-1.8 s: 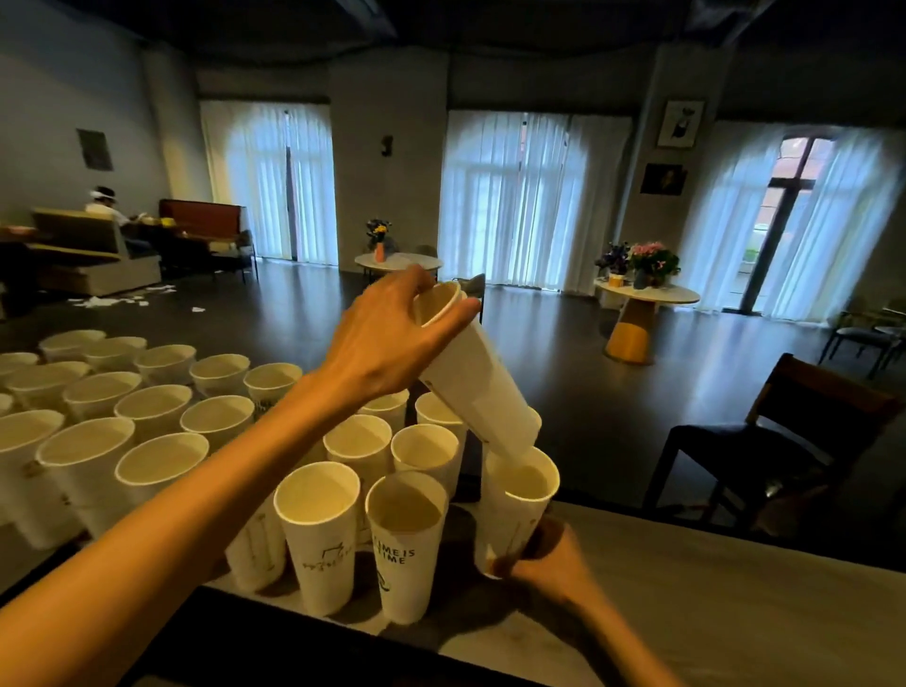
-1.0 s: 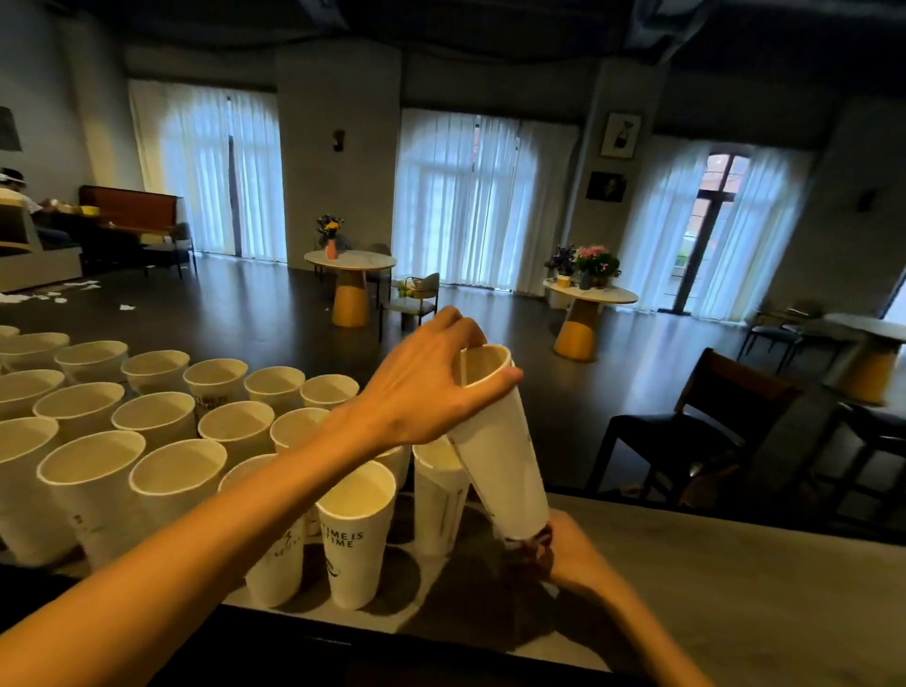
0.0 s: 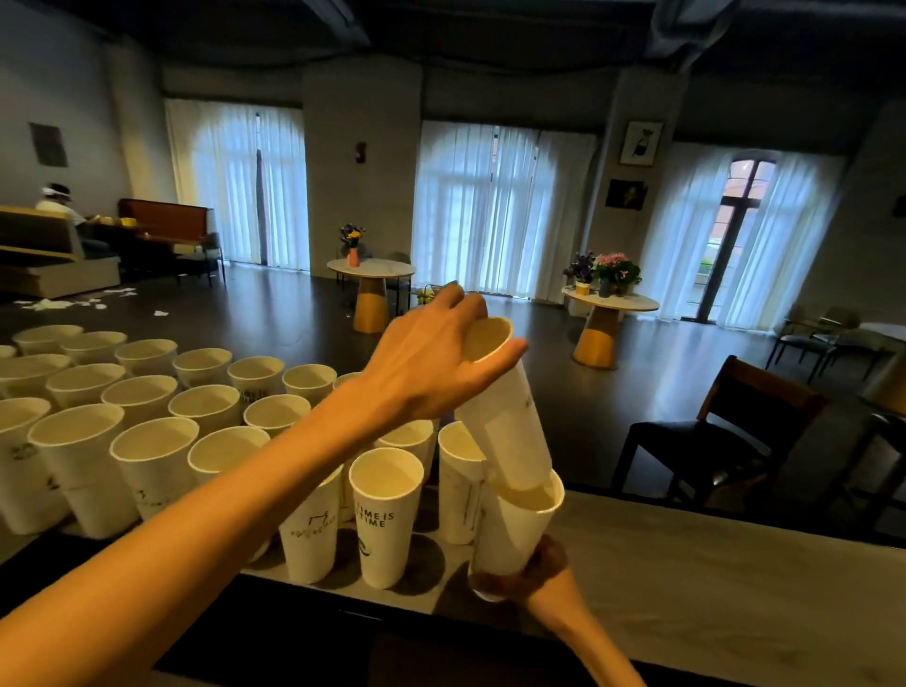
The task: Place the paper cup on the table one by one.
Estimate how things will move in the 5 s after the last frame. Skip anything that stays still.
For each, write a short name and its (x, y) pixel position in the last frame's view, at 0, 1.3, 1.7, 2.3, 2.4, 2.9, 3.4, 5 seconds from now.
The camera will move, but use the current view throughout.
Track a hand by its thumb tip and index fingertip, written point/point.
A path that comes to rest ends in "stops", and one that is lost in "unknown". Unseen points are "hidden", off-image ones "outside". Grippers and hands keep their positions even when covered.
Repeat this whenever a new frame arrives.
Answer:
white paper cup: (511, 533) (455, 540) stops
white paper cup: (503, 404) (599, 471) (542, 455) (539, 442) (540, 442) (560, 465) stops
left hand: (519, 339)/(489, 309) (634, 448)/(615, 397) (553, 388)/(544, 354) (510, 358)/(507, 340) (517, 355)/(514, 337) (713, 494)/(703, 474) outside (810, 679)/(774, 571)
right hand: (470, 597)/(498, 540) (563, 545)/(591, 488) (511, 497)/(538, 462) (513, 486)/(539, 455) (515, 494)/(542, 461) (625, 569)/(644, 538) outside outside/(729, 650)

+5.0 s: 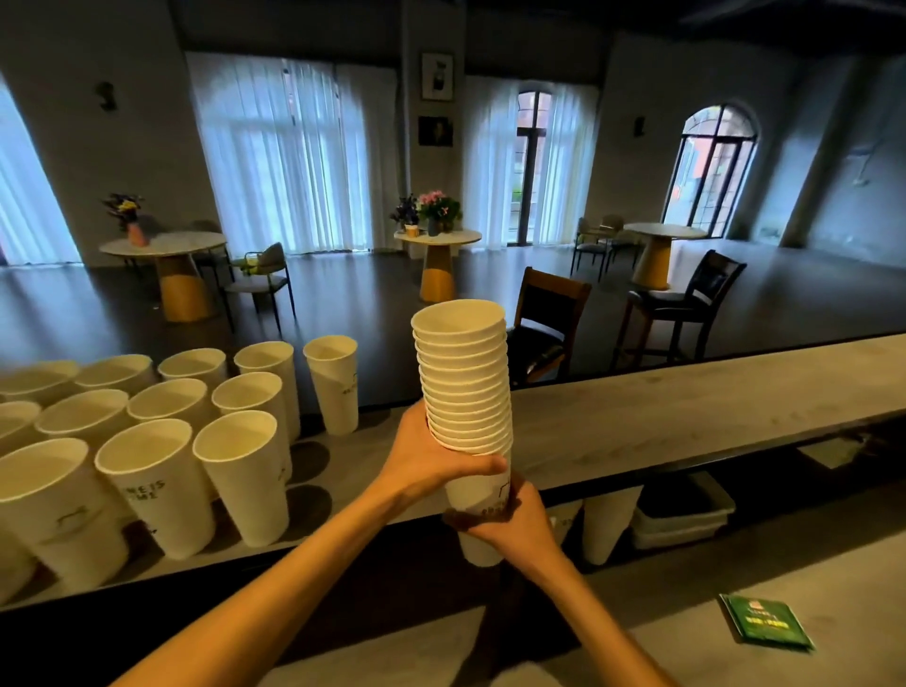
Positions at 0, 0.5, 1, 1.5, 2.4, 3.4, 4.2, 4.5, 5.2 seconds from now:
stack of white paper cups: (469, 418) (280, 271) (235, 203) (345, 234) (359, 263) (429, 294) (392, 216) (364, 207) (449, 290)
white paper cup: hidden (374, 421) (338, 410) (337, 377) stops
white paper cup: hidden hidden hidden hidden (377, 454) (338, 450) stops
white paper cup: hidden hidden hidden hidden hidden hidden (414, 390) (401, 374) (391, 340)
left hand: (498, 469)/(475, 408) (384, 334)/(348, 297) (302, 255)/(265, 225) (403, 280)/(360, 238) (405, 313)/(372, 272) (463, 331)/(428, 290) (422, 257)/(376, 231) (394, 230)/(337, 213) (466, 335)/(432, 292)
right hand: (446, 524)/(474, 475) (341, 452)/(376, 417) (324, 446)/(339, 409) (369, 454)/(402, 412) (341, 487)/(365, 444) (395, 478)/(409, 435) (392, 427)/(411, 403) (384, 407)/(407, 384) (434, 430)/(446, 391)

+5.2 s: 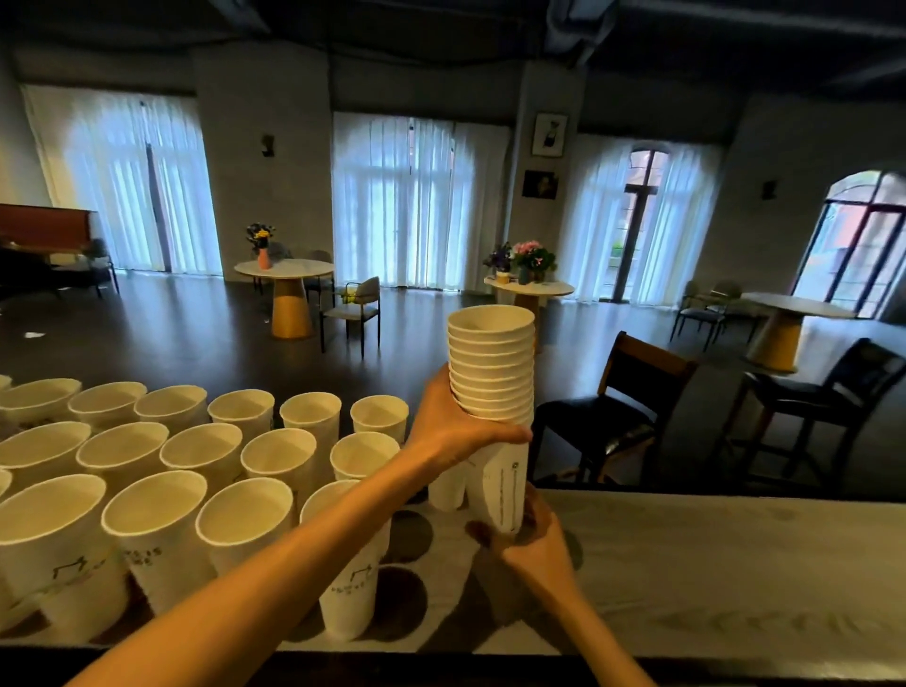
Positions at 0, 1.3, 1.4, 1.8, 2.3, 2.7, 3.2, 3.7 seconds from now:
stack of white paper cups: (494, 411) (471, 396) (469, 395) (521, 456) (452, 388) (434, 337) (537, 402) (518, 345)
right hand: (472, 542)/(495, 492) (447, 575)/(490, 520) (462, 578)/(503, 523) (479, 565)/(524, 515) (414, 599)/(462, 547) (414, 615)/(457, 559) (551, 539)/(587, 474) (528, 502)/(565, 455)

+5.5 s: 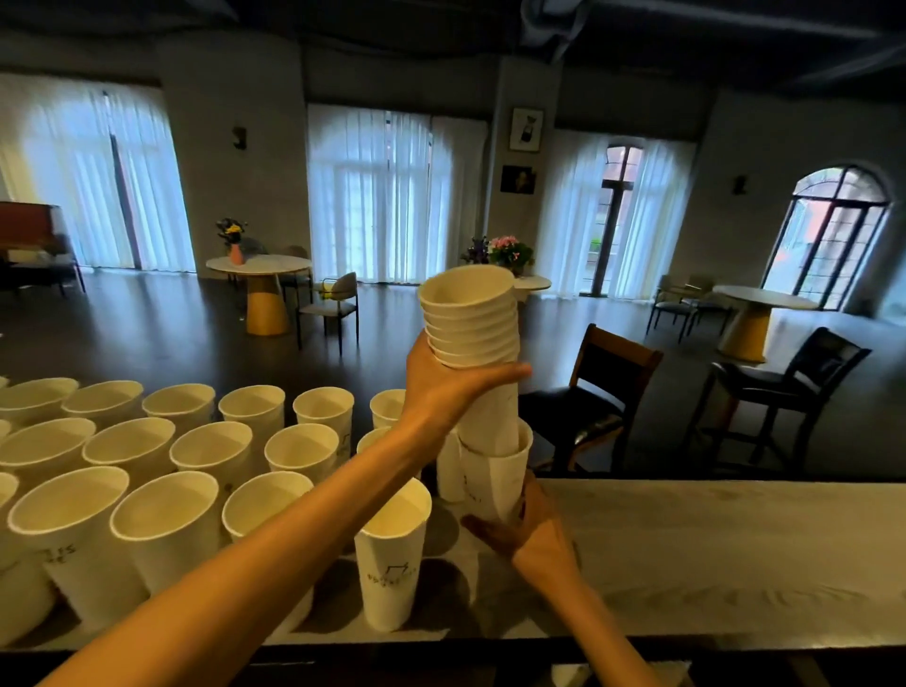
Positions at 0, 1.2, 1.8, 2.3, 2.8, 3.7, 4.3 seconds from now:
stack of white paper cups: (476, 357) (553, 431) (452, 349) (456, 367) (565, 420) (502, 332) (574, 379)
white paper cup: (494, 477) (463, 464) stops
white paper cup: hidden hidden hidden hidden hidden (535, 439) (519, 415)
left hand: (525, 371)/(481, 326) (588, 463)/(542, 392) (509, 360)/(450, 292) (493, 341)/(449, 297) (613, 426)/(557, 360) (546, 304)/(472, 279) (619, 359)/(556, 324)
right hand: (475, 524)/(507, 488) (524, 544)/(562, 489) (443, 600)/(486, 541) (464, 611)/(528, 536) (544, 525)/(600, 453) (507, 487)/(534, 449) (569, 494)/(605, 432)

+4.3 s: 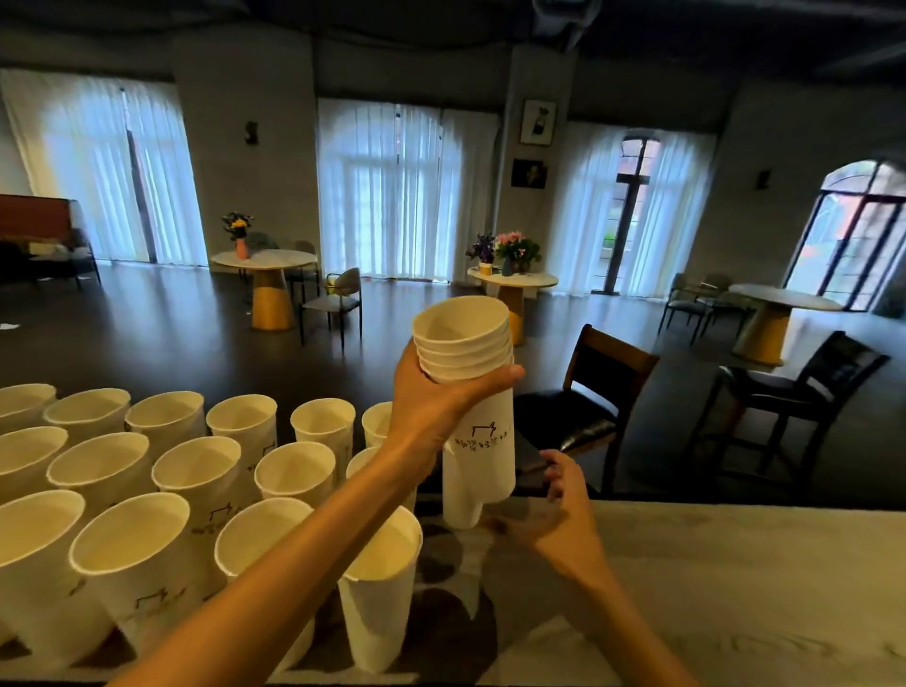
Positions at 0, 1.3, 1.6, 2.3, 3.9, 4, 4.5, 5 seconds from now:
stack of white paper cups: (471, 397) (447, 382) (533, 443) (530, 441) (622, 441) (614, 434) (603, 392) (616, 417)
white paper cup: hidden (468, 529) (475, 490) stops
white paper cup with bold lettering: hidden hidden hidden (505, 601) (468, 595) stops
white paper cup: hidden hidden hidden hidden (584, 548) (577, 562) (560, 590) (557, 592)
left hand: (515, 376)/(463, 332) (474, 348)/(431, 302) (581, 423)/(531, 371) (586, 400)/(536, 355) (680, 428)/(611, 367) (674, 402)/(602, 346) (630, 361)/(579, 313) (651, 418)/(591, 346)
right hand: (482, 522)/(537, 451) (443, 570)/(481, 512) (501, 568)/(557, 485) (465, 655)/(516, 585) (555, 604)/(599, 551) (547, 615)/(585, 559) (528, 664)/(568, 578) (627, 529)/(667, 490)

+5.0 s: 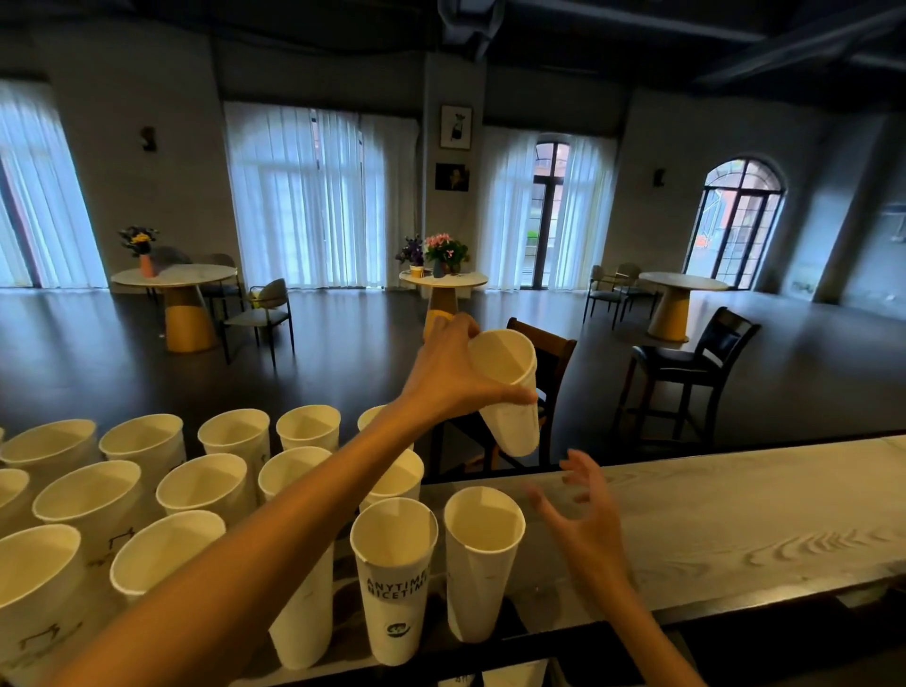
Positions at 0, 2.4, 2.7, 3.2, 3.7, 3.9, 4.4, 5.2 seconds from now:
white paper cup: (372, 419) (372, 419) (372, 419) (372, 419) (389, 434) stops
left hand: (532, 390)/(483, 332) (450, 397)/(456, 349) (437, 366)/(430, 336) (390, 410)/(384, 390) (426, 430)/(408, 394) (423, 444)/(413, 405) (419, 438)/(411, 399) (416, 435)/(408, 397)
right hand: (528, 492)/(563, 454) (482, 556)/(489, 508) (507, 550)/(511, 510) (509, 556)/(510, 518) (533, 559)/(525, 523) (531, 547)/(523, 514) (513, 524)/(509, 492) (510, 527)/(509, 498)

